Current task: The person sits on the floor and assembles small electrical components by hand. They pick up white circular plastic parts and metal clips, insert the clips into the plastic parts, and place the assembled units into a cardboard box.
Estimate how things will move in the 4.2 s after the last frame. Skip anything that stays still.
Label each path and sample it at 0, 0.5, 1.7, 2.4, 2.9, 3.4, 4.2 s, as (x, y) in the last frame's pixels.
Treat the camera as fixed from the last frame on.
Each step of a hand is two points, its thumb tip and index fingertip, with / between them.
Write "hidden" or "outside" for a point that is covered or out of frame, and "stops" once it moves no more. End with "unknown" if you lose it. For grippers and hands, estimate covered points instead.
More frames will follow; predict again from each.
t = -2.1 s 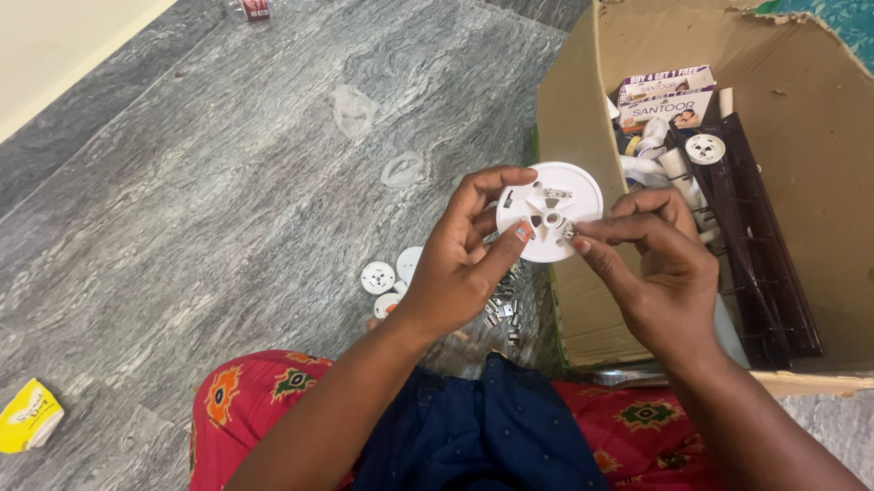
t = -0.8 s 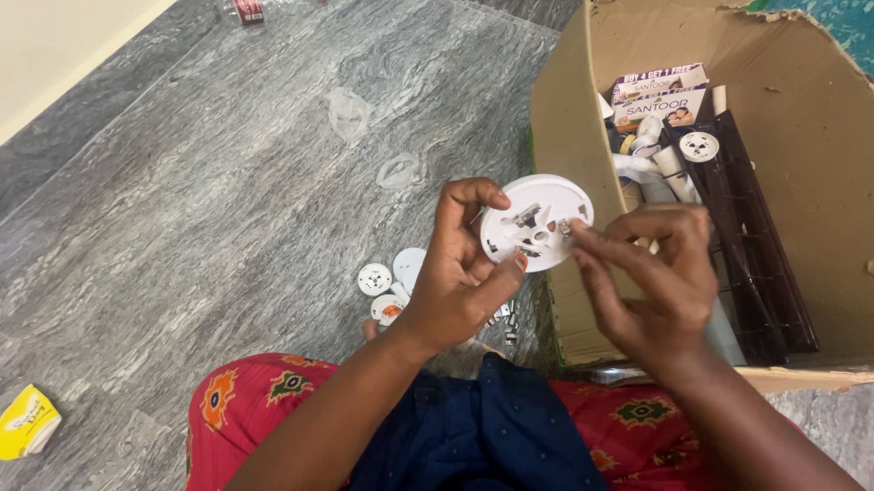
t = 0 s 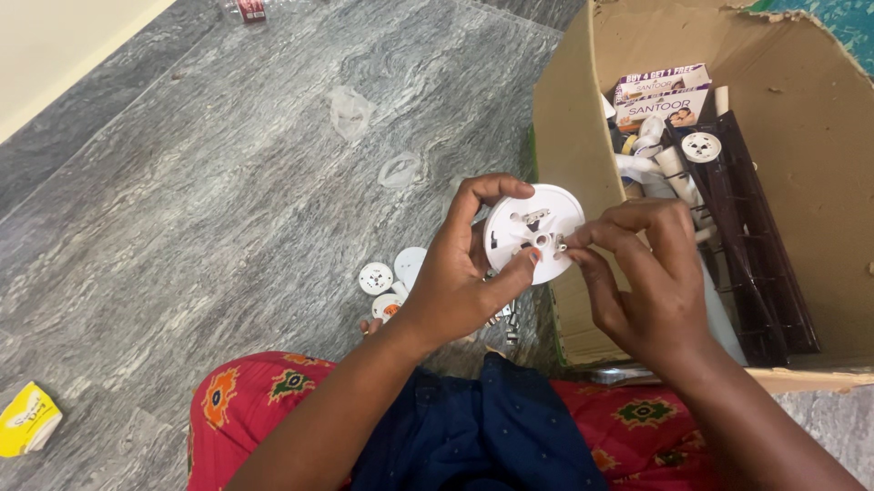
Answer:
large white round plastic plate: (535, 233) (524, 219) (533, 231) (531, 229) (536, 234) stops
small metal terminal clip: (561, 245) (549, 227) (559, 241) (556, 238) (565, 240) stops
left hand: (534, 258)/(525, 190) (524, 242)/(512, 176) (545, 250)/(529, 190) stops
right hand: (578, 249)/(583, 235) (596, 228)/(613, 216) (570, 251)/(580, 243) (572, 251)/(578, 233) (573, 267)/(575, 222) (571, 259)/(595, 229) (570, 262)/(594, 246)

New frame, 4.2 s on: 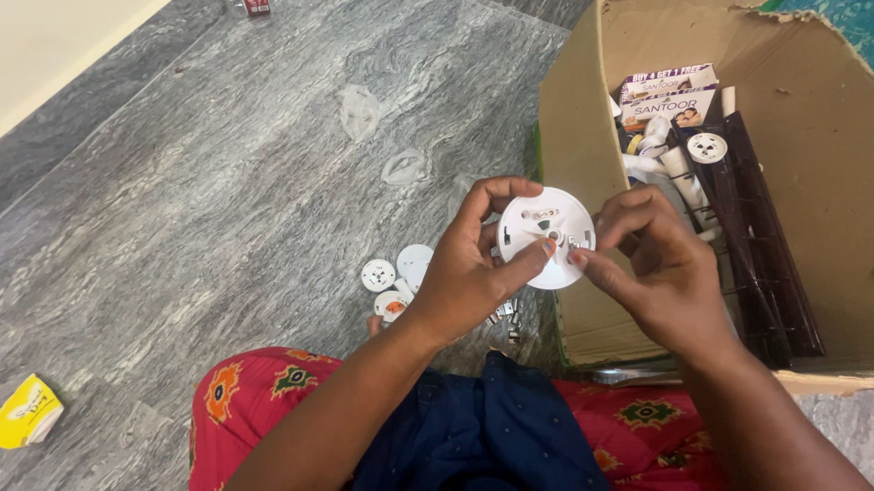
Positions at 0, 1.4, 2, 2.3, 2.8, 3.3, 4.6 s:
left hand: (551, 251)/(536, 193) (554, 254)/(539, 196) (551, 252)/(536, 195) (554, 255)/(541, 199) (555, 253)/(540, 198) (553, 253)/(539, 196) (528, 247)/(540, 195)
right hand: (577, 263)/(602, 247) (581, 273)/(581, 241) (594, 264)/(598, 227) (590, 271)/(608, 228) (608, 265)/(588, 245) (597, 261)/(588, 236) (589, 259)/(589, 234)

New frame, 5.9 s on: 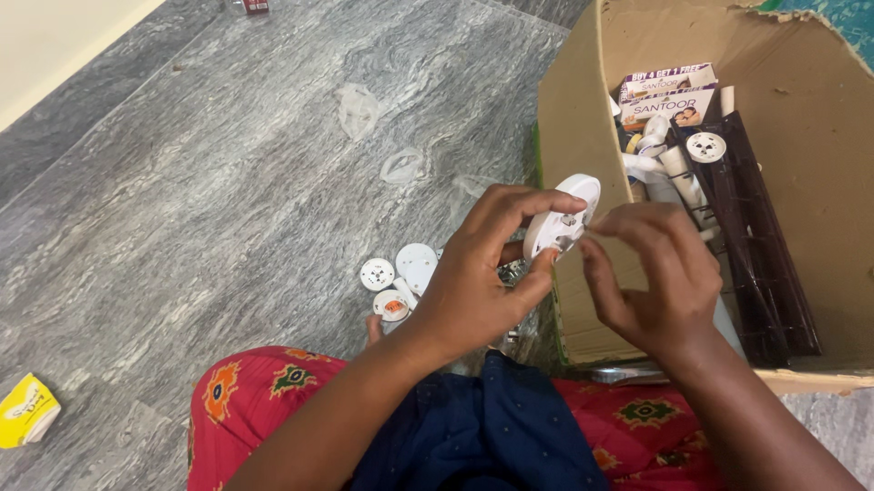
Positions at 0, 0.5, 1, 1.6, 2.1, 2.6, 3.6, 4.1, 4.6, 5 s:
large white round plastic plate: (563, 220) (560, 212) (570, 214) (481, 162) (500, 183) (560, 213) (552, 219) (549, 222) (547, 223) (483, 169)
small metal terminal clip: hidden hidden hidden (504, 163) (522, 185) hidden hidden hidden hidden (506, 169)
small metal clip: hidden hidden hidden hidden hidden (579, 248) (557, 245) (554, 248) (553, 251) (522, 252)
left hand: (554, 258)/(574, 201) (552, 252)/(571, 200) (549, 260)/(585, 214) (489, 197)/(476, 133) (501, 211)/(503, 148) (536, 242)/(559, 182) (540, 258)/(549, 170) (539, 258)/(548, 172) (539, 261)/(545, 176) (482, 195)/(465, 123)
right hand: (589, 236)/(610, 221) (573, 247)/(574, 244) (564, 252)/(570, 243) (483, 333)/(467, 307) (514, 266)/(507, 247) (582, 262)/(588, 235) (577, 260)/(573, 238) (578, 260)/(572, 243) (572, 265)/(572, 244) (531, 264)/(539, 258)

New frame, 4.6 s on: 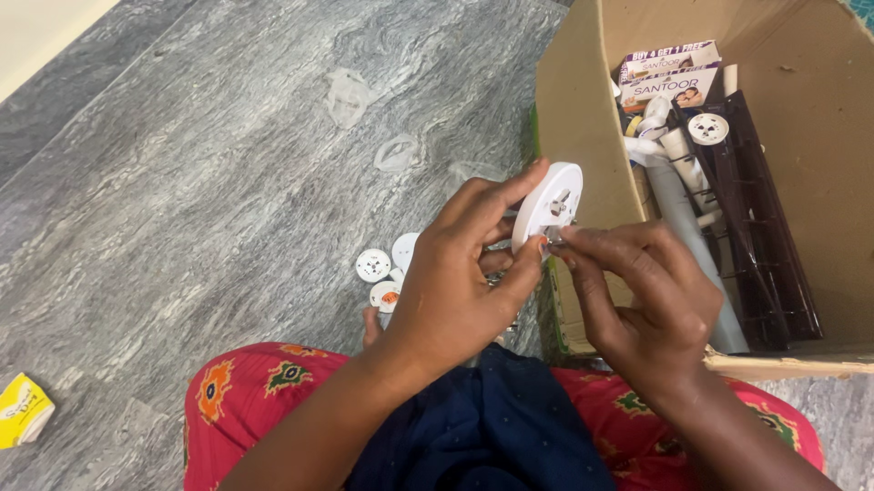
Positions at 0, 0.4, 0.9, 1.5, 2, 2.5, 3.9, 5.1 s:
large white round plastic plate: (548, 209) (479, 152) (449, 137) (453, 146) (461, 147) (468, 155) stops
small metal terminal clip: hidden (502, 152) (476, 132) (477, 141) (484, 145) (491, 154) stops
small metal clip: (553, 237) (520, 238) hidden hidden hidden hidden hidden hidden
left hand: (540, 248)/(545, 159) (478, 181)/(458, 104) (459, 165)/(416, 89) (466, 169)/(425, 99) (472, 171)/(434, 101) (477, 178)/(444, 111) (483, 183)/(452, 116) (476, 184)/(443, 113)
right hand: (573, 251)/(574, 229) (530, 251)/(537, 244) (474, 341)/(477, 329) (512, 306)/(510, 306) (469, 289)/(461, 272) (489, 294)/(483, 269) (492, 318)/(485, 316) (491, 307)/(495, 306)

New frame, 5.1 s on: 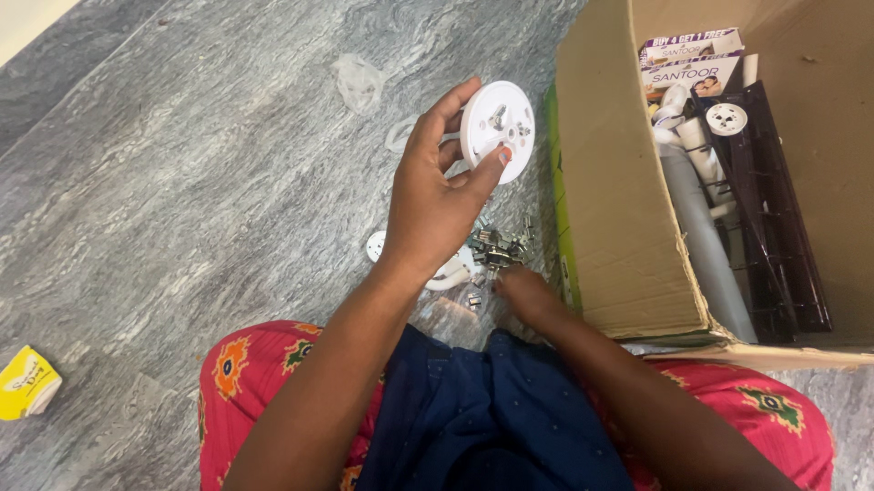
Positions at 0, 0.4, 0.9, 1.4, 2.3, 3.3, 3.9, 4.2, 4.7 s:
large white round plastic plate: (498, 131) (499, 132) (480, 110) (485, 121) (627, 112) (748, 161) (760, 152) (796, 169) (700, 83)
white bulb holder with orange core: hidden hidden hidden hidden hidden (454, 248) (497, 252) (482, 239) (482, 219)
black plastic collar ring: hidden hidden hidden hidden hidden hidden hidden (507, 249) (510, 219)
small metal terminal clip: (523, 130) (527, 129) (508, 111) (504, 127) hidden hidden hidden hidden hidden
left hand: (505, 159)/(474, 84) (505, 159)/(477, 82) (491, 142)/(455, 72) (476, 148)/(462, 88) (515, 169)/(519, 113) (438, 245)/(445, 226) (488, 239)/(505, 222) (500, 239)/(512, 217) (498, 221)/(506, 193)
right hand: (500, 291)/(505, 290) (489, 280)/(485, 267) (462, 254)/(452, 239) (459, 262)/(458, 253) (635, 169)/(643, 129) (724, 184)/(717, 172) (723, 191)/(727, 151) (750, 174)/(759, 145) (793, 121)/(815, 97)

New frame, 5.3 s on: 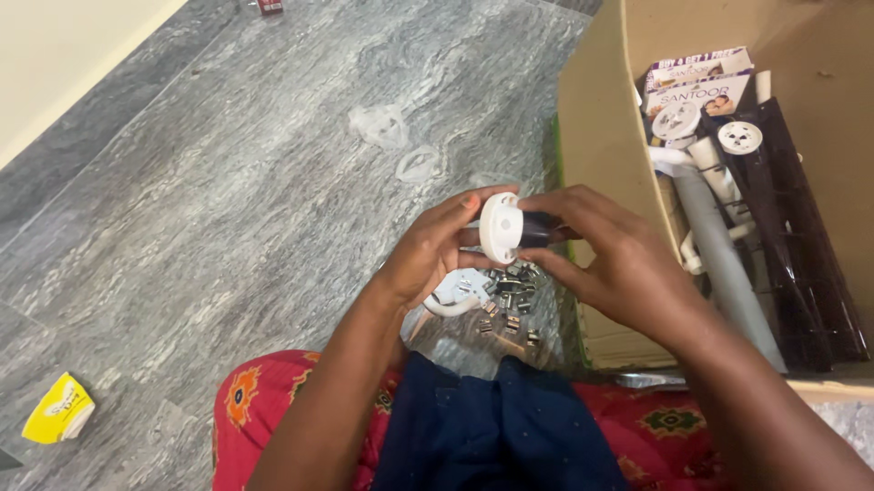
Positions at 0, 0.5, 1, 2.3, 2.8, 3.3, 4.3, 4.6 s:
white bulb holder with orange core: (501, 228) (500, 226) (490, 227) (469, 215) (471, 215) (475, 213) (447, 197) (451, 205)
black plastic collar ring: (537, 229) (529, 227) (508, 233) (493, 221) (495, 223) (502, 224) (530, 215) (552, 219)
left hand: (476, 203)/(509, 191) (485, 215)/(516, 186) (457, 193)/(508, 192) (432, 184)/(482, 173) (435, 184)/(485, 173) (440, 185)/(488, 175) (408, 169)/(458, 154) (407, 166)/(466, 167)
right hand: (523, 263)/(520, 205) (519, 250)/(536, 204) (499, 257)/(513, 217) (497, 279)/(519, 197) (503, 253)/(526, 201) (509, 240)/(519, 207) (527, 243)/(542, 191) (529, 240)/(536, 196)

